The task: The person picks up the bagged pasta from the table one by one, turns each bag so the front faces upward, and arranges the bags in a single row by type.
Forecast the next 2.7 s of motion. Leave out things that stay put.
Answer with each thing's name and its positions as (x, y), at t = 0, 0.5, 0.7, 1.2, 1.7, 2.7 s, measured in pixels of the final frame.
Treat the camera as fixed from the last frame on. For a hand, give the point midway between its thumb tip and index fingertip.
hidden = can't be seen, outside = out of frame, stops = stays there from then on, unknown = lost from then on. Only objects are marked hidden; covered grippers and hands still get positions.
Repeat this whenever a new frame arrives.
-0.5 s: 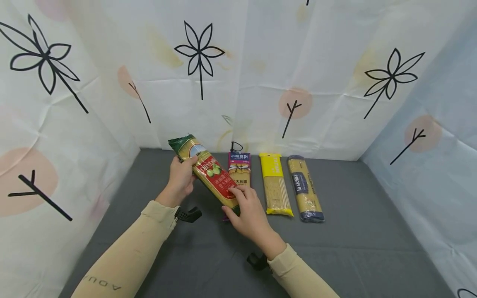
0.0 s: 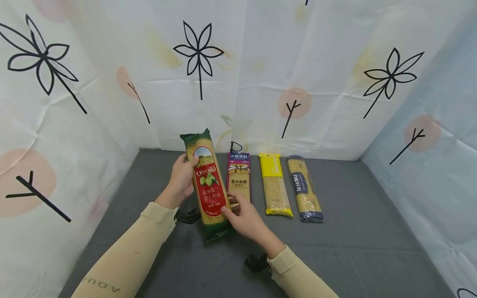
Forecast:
green and red Olivoila pasta bag: (207, 184) (209, 186) (209, 187) (205, 200) (202, 187) (200, 188)
left hand: (192, 153) (197, 155) (203, 162) (204, 188) (196, 177) (190, 184)
right hand: (222, 201) (222, 202) (221, 202) (213, 209) (208, 200) (204, 201)

